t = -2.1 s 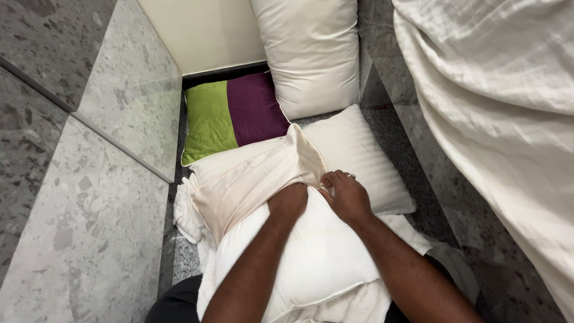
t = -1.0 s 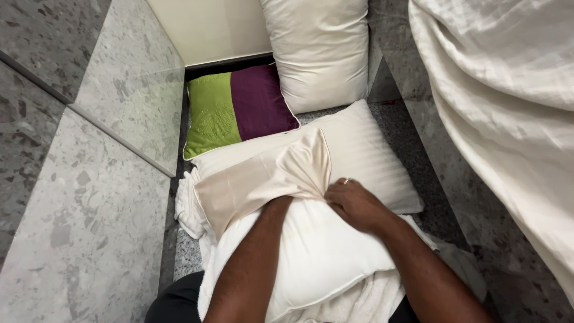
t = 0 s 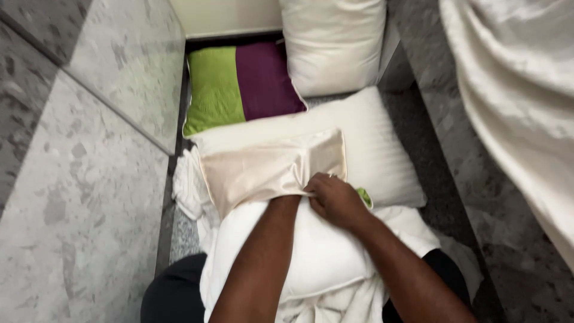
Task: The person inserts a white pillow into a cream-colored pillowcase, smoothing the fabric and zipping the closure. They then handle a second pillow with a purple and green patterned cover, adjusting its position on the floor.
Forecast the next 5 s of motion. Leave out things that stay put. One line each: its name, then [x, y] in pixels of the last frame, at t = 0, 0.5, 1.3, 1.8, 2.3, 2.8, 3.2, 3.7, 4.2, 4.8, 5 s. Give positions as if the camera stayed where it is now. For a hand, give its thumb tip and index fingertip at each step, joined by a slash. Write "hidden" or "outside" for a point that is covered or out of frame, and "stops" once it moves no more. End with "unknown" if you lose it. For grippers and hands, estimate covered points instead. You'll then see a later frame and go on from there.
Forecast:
white pillow insert: [300, 238] [300, 264] [277, 262] [265, 273] [265, 269] [275, 255] [268, 242] [276, 230] [281, 243] [270, 241] [268, 244]
cream satin pillowcase: [274, 170] [271, 196] [264, 192] [262, 194] [257, 191] [255, 188] [253, 178] [265, 171] [271, 184] [268, 180] [263, 181]
left hand: [285, 223]/[285, 216] [321, 220]/[319, 216] [220, 236]/[222, 227] [225, 242]/[217, 238] [211, 224]/[204, 221] [223, 230]/[223, 228] [214, 217]/[214, 212] [216, 225]/[225, 225] [200, 237]/[201, 223] [201, 181]/[201, 180] [207, 181]/[207, 173]
right hand: [312, 199]/[308, 189] [313, 232]/[313, 223] [308, 228]/[308, 214] [242, 219]/[225, 208] [238, 245]/[235, 238] [243, 229]/[248, 218] [232, 218]/[239, 207] [275, 218]/[279, 207] [292, 207]/[297, 196] [304, 185]/[313, 174] [301, 185]/[310, 175]

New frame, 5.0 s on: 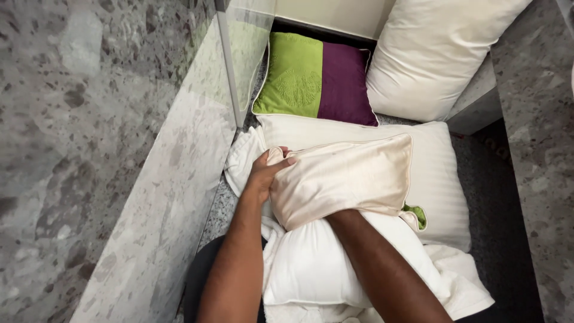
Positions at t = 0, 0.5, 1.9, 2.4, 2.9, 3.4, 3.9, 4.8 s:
white pillow insert: [325, 240] [324, 244] [350, 262] [347, 276] [360, 262] [361, 259] [373, 265] [372, 265]
cream satin pillowcase: [339, 178] [340, 184] [345, 186] [339, 186] [355, 177] [347, 185] [356, 188] [354, 193]
left hand: [292, 159]/[286, 150] [278, 159]/[278, 169] [409, 224]/[418, 219] [427, 229]/[425, 226] [403, 219]/[413, 211] [376, 225]/[388, 215] [383, 242]/[393, 229] [323, 201]/[278, 183]
right hand: [372, 195]/[382, 188] [352, 161]/[367, 156] [408, 228]/[419, 223] [419, 239]/[428, 232] [412, 240]/[419, 230] [401, 236]/[407, 224] [383, 214]/[387, 199] [418, 237]/[418, 227]

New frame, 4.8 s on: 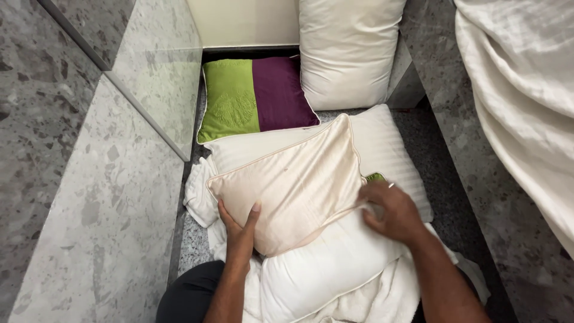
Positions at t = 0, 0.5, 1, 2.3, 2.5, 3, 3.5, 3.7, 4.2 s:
white pillow insert: [323, 251] [319, 242] [312, 207] [333, 200] [332, 198] [345, 192] [342, 186] [331, 190] [316, 191]
cream satin pillowcase: [291, 188] [295, 179] [314, 148] [316, 150] [312, 148] [307, 152] [301, 149] [305, 149] [309, 148]
left hand: [259, 205]/[220, 200] [245, 200]/[213, 194] [256, 205]/[236, 189] [292, 213]/[288, 202] [294, 216]/[287, 201] [288, 231]/[283, 222] [285, 227]/[280, 220] [271, 220]/[268, 210] [277, 236]/[268, 218]
right hand: [362, 212]/[360, 203] [369, 196]/[374, 177] [372, 192]/[383, 168] [294, 228]/[278, 219] [292, 232]/[277, 221] [300, 214]/[287, 205] [282, 224]/[275, 199] [304, 239]/[280, 208] [347, 211]/[346, 181]

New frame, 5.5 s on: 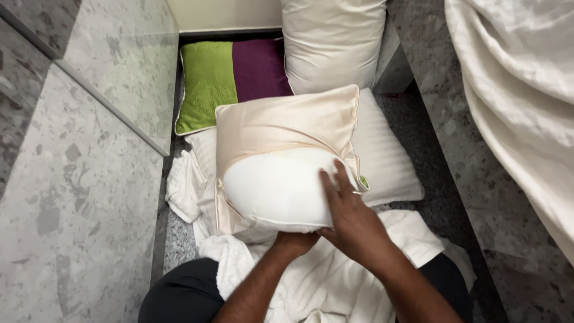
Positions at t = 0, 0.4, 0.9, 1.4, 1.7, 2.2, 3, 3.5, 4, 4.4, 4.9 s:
white pillow insert: [283, 184] [283, 185] [283, 182] [288, 194] [296, 199] [294, 198] [295, 197] [294, 197] [294, 189] [305, 219] [275, 206]
cream satin pillowcase: [287, 139] [288, 138] [289, 140] [287, 154] [292, 160] [288, 163] [291, 166] [292, 167] [296, 173] [301, 199] [297, 202]
left hand: [327, 237]/[321, 213] [333, 238]/[324, 219] [355, 265]/[343, 251] [343, 267]/[337, 241] [320, 261]/[309, 232] [305, 237]/[296, 225] [298, 230]/[292, 221] [292, 226]/[285, 214] [257, 213]/[249, 202] [283, 244]/[279, 234] [284, 242]/[282, 231]
right hand: [317, 234]/[321, 168] [314, 234]/[322, 164] [313, 208]/[326, 162] [334, 199]/[330, 169] [339, 192]/[341, 171] [341, 215]/[341, 175] [353, 204]/[345, 186] [333, 225]/[342, 202] [345, 197]/[350, 193] [339, 230]/[332, 225] [290, 225]/[268, 202]

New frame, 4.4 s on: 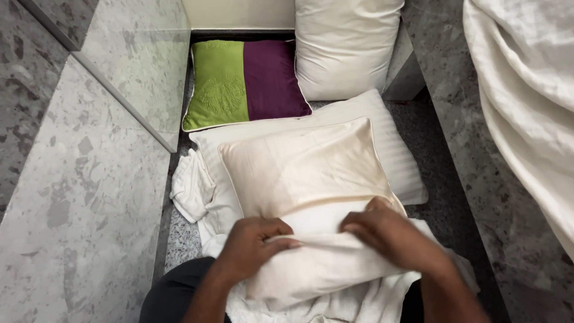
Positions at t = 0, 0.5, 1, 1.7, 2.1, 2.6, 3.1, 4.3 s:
white pillow insert: [316, 217] [284, 203] [287, 215] [302, 223] [305, 188] [297, 171] [292, 181] [318, 177]
cream satin pillowcase: [312, 197] [306, 200] [297, 196] [302, 199] [305, 156] [295, 153] [297, 159] [301, 158]
left hand: [293, 241]/[288, 231] [293, 239]/[292, 228] [271, 222]/[259, 215] [241, 195]/[225, 193] [239, 171]/[228, 158] [241, 168]/[222, 159] [278, 200]/[279, 178] [251, 190]/[251, 184]
right hand: [349, 230]/[341, 225] [297, 223]/[276, 198] [305, 227]/[295, 199] [358, 191]/[371, 183] [370, 147]/[387, 132] [358, 149]/[364, 136] [307, 194]/[308, 168] [262, 204]/[260, 185]

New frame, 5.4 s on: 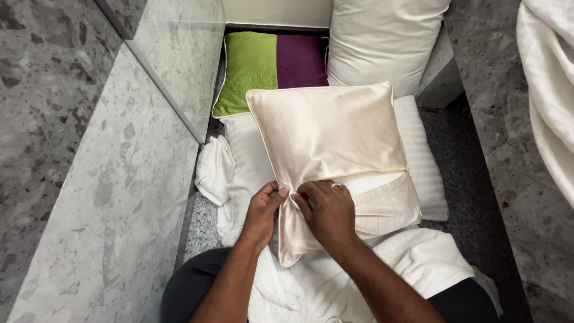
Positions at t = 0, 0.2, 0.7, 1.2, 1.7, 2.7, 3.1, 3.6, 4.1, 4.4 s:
white pillow insert: [363, 182] [362, 183] [363, 181] [318, 187] [322, 191] hidden hidden hidden hidden hidden
left hand: [283, 189]/[288, 187] [287, 191]/[291, 186] [284, 190]/[285, 188] [279, 192]/[260, 176] [287, 208]/[284, 200] [326, 201]/[337, 194] [333, 218]/[329, 201] [321, 223]/[308, 207] [306, 204]/[302, 201] [300, 195]/[294, 194]
right hand: [293, 197]/[302, 194] [296, 198]/[304, 197] [305, 194]/[311, 190] [329, 196]/[332, 192] [342, 210]/[339, 201] [367, 190]/[370, 184] [368, 196]/[373, 184] [392, 194]/[391, 174] [388, 176]/[399, 167] [385, 171]/[398, 165]

